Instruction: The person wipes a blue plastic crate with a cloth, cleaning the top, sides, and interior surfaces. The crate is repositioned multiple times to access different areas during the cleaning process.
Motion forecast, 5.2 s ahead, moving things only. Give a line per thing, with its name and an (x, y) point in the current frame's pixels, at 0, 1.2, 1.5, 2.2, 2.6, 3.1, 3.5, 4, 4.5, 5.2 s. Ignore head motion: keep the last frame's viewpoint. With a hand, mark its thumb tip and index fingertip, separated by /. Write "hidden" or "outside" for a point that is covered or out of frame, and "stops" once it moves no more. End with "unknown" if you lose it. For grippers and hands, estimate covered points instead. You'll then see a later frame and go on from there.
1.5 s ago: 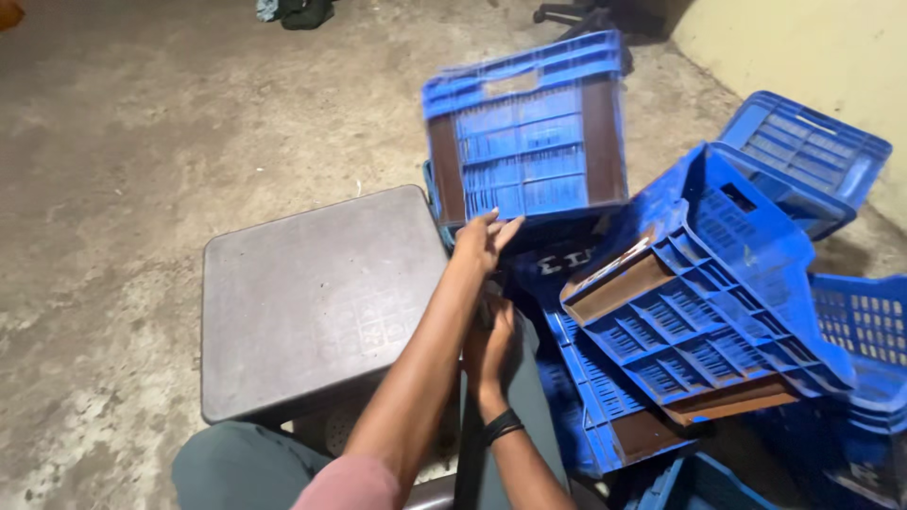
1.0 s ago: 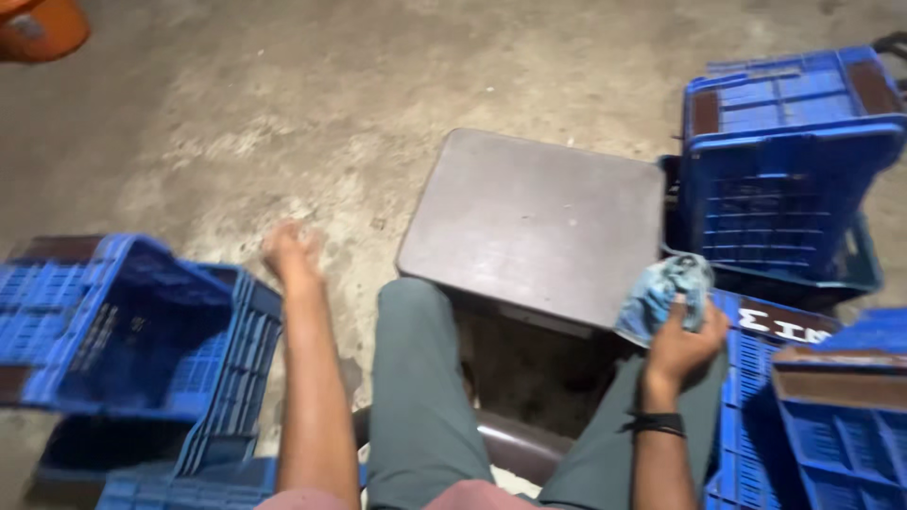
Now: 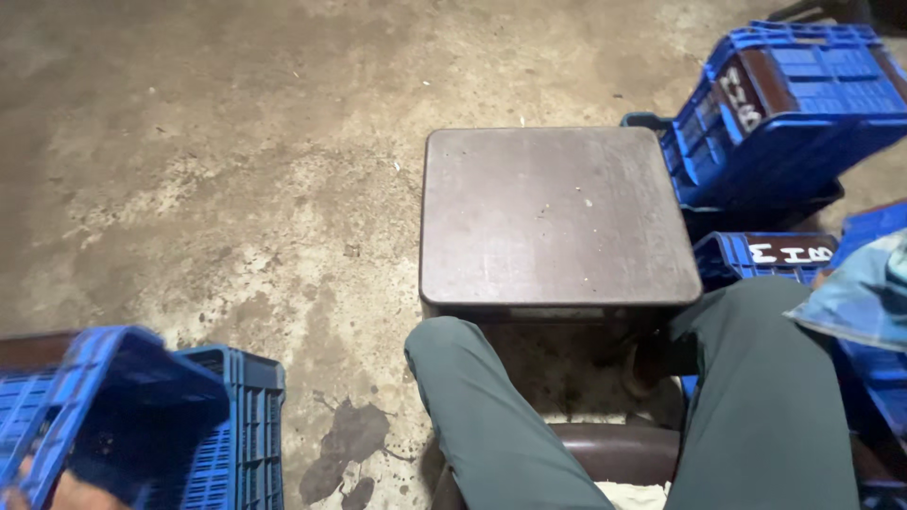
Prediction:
blue plastic crate with brown corners: (99, 418) (445, 200) (569, 194) (556, 176) (554, 174) (533, 171) (564, 157) (564, 152) (571, 159) (584, 166)
light blue-grey cloth: (862, 295) (783, 223) (814, 252) (831, 207) (721, 193) (628, 154) (680, 120) (599, 113) (600, 122) (418, 86)
left hand: outside (301, 177)/(339, 176) (360, 145)/(401, 156) (374, 123)/(372, 111) (397, 144)/(386, 120) (381, 145)/(374, 118) (406, 130)/(398, 112) (406, 113)/(396, 96) (374, 95)/(388, 88) (344, 107)/(368, 95)
right hand: (883, 263)/(894, 260) (817, 227)/(787, 208) (865, 259)/(845, 247) (874, 188)/(884, 184) (646, 179)/(663, 159) (618, 191)/(629, 162) (643, 144)/(659, 129) (567, 157)/(573, 133) (555, 162)/(563, 141) (420, 123)/(405, 100)

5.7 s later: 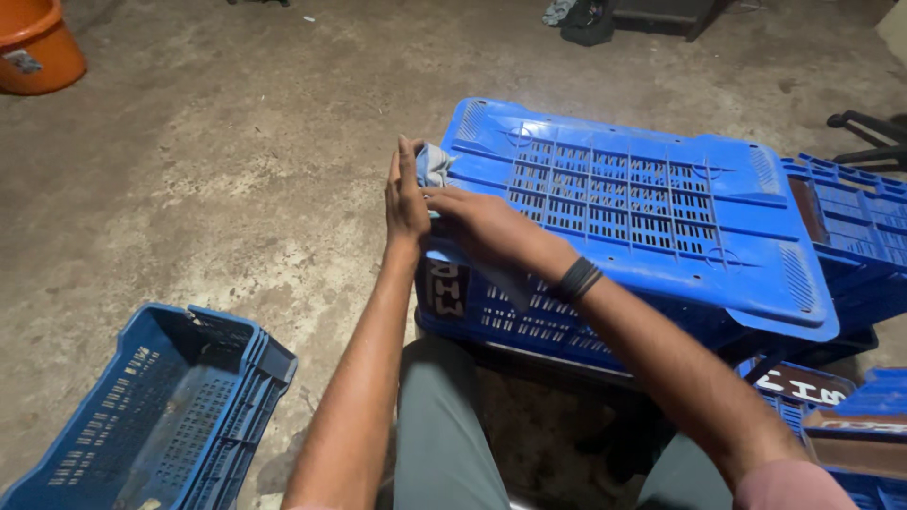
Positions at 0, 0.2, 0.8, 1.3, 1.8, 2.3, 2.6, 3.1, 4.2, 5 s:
blue plastic crate with brown corners: (612, 234) (631, 245) (641, 253) (609, 247) (626, 256) (602, 249) (610, 251) (589, 249) (588, 249) (601, 248)
light blue-grey cloth: (437, 170) (437, 141) (480, 106) (623, 176) (532, 114) (736, 180) (628, 138) (713, 175) (680, 242) (543, 229)
left hand: (399, 147)/(420, 141) (425, 154)/(426, 143) (468, 180)/(467, 183) (457, 183)/(451, 178) (469, 181)/(462, 176) (458, 180)/(448, 177) (460, 179)/(458, 178) (453, 218)/(484, 176) (494, 208)/(484, 194) (499, 192)/(480, 186)
right hand: (443, 234)/(415, 202) (477, 199)/(441, 177) (486, 151)/(473, 126) (634, 150)/(636, 145) (537, 152)/(523, 130) (747, 175)/(742, 154) (635, 178)/(615, 144) (733, 195)/(710, 163) (684, 320)/(661, 261) (546, 299)/(529, 255)

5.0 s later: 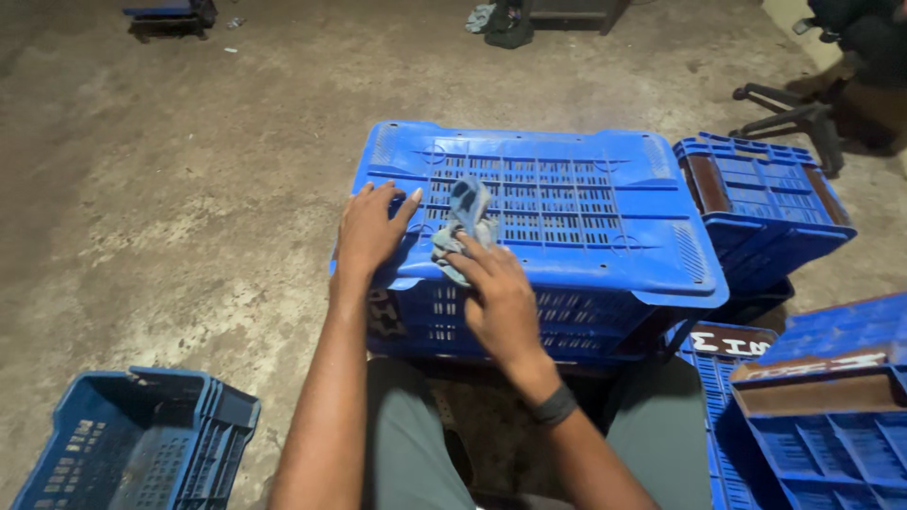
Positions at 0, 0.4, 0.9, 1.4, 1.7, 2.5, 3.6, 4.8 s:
light blue-grey cloth: (463, 227) (665, 229) (479, 203) (463, 193) (396, 216) (531, 133) (510, 143) (568, 187)
left hand: (418, 197)/(401, 193) (405, 211)/(400, 196) (385, 190)/(384, 179) (395, 185)/(396, 174) (366, 177)/(383, 169) (399, 187)/(388, 171) (388, 183)/(389, 181) (385, 178)/(386, 177)
right hand: (479, 295)/(454, 255) (657, 278)/(652, 238) (510, 252)/(483, 220) (454, 246)/(429, 212) (404, 270)/(373, 231) (536, 158)/(527, 133) (518, 191)/(495, 163) (602, 237)/(579, 192)

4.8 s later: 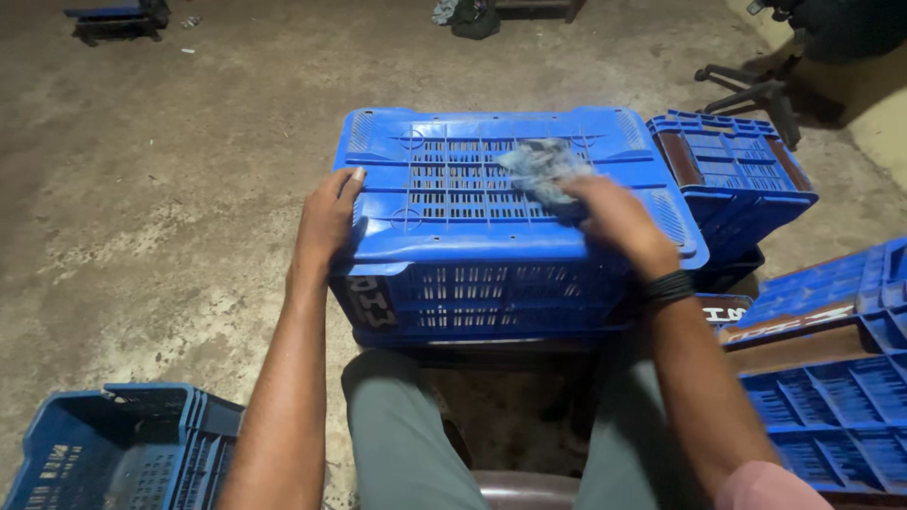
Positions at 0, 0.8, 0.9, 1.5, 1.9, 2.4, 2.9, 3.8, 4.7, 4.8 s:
blue plastic crate with brown corners: (507, 224) (516, 219) (514, 217) (525, 216) (523, 211) (515, 220) (509, 220) (499, 228) (494, 235) (492, 233)
light blue-grey cloth: (546, 173) (388, 233) (385, 230) (355, 148) (366, 176) (515, 246) (521, 191) (530, 167) (513, 148) (559, 135)
left hand: (359, 174)/(361, 173) (349, 170)/(360, 172) (331, 169)/(350, 164) (297, 174)/(298, 154) (296, 168)/(300, 159) (289, 169)/(303, 159) (297, 166)/(312, 160) (376, 179)/(373, 151) (343, 179)/(342, 165) (344, 176)/(342, 164)
right hand: (583, 220)/(557, 177) (434, 295)/(368, 271) (431, 298)/(365, 274) (370, 168)/(348, 143) (365, 214)/(325, 194) (564, 286)/(492, 269) (524, 201)/(514, 170) (548, 184)/(539, 161) (532, 158)/(522, 160) (586, 159)/(563, 136)

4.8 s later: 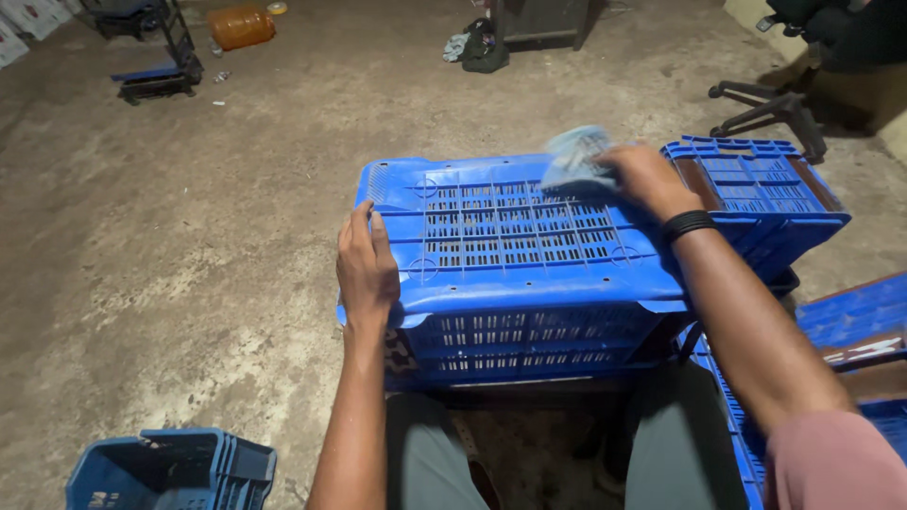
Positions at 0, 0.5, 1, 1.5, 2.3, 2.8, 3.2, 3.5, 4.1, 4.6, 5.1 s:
blue plastic crate with brown corners: (519, 262) (537, 258) (531, 259) (530, 259) (523, 258) (529, 258) (524, 262) (522, 260) (540, 262) stops
light blue-grey cloth: (578, 160) (397, 170) (489, 186) (556, 177) (606, 183) (534, 213) (482, 222) (593, 187) (402, 198) (558, 144) (467, 191)
left hand: (373, 214)/(370, 201) (391, 219)/(385, 203) (396, 217)/(389, 212) (406, 209)/(394, 218) (404, 213)/(396, 228) (413, 214)/(397, 228) (440, 231)/(417, 219) (444, 233)/(417, 220) (394, 215)/(363, 187) (401, 213)/(373, 195) (378, 210)/(355, 216)
right hand: (607, 182)/(582, 161) (414, 196)/(398, 174) (522, 192)/(501, 180) (570, 189)/(558, 163) (639, 226)/(611, 205) (515, 263)/(491, 232) (510, 271)/(477, 253) (621, 226)/(601, 197) (414, 271)/(383, 260) (573, 164)/(574, 165) (486, 248)/(455, 217)

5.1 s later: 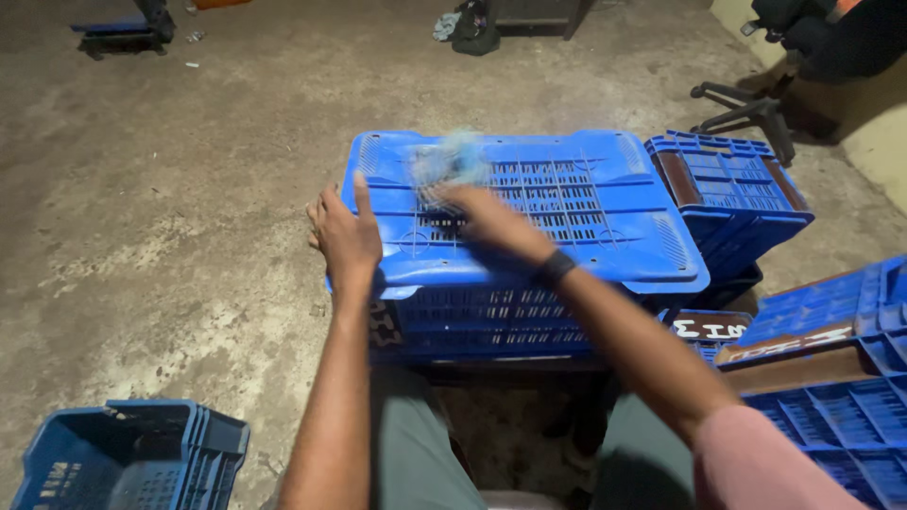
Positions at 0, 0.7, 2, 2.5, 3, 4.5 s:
blue plastic crate with brown corners: (513, 241) (498, 242) (498, 239) (496, 249) (503, 255) (506, 245)
light blue-grey cloth: (451, 167) (665, 234) (706, 209) (794, 151) (684, 155) (654, 136)
left hand: (360, 179)/(335, 185) (287, 187)/(289, 185) (299, 179)/(306, 178) (311, 192)/(283, 181) (589, 240)/(557, 190) (597, 233)/(548, 192)
right hand: (467, 226)/(438, 193) (688, 323)/(644, 268) (712, 189)/(693, 185) (818, 201)/(840, 144) (643, 215)/(638, 179) (649, 138)/(643, 135)

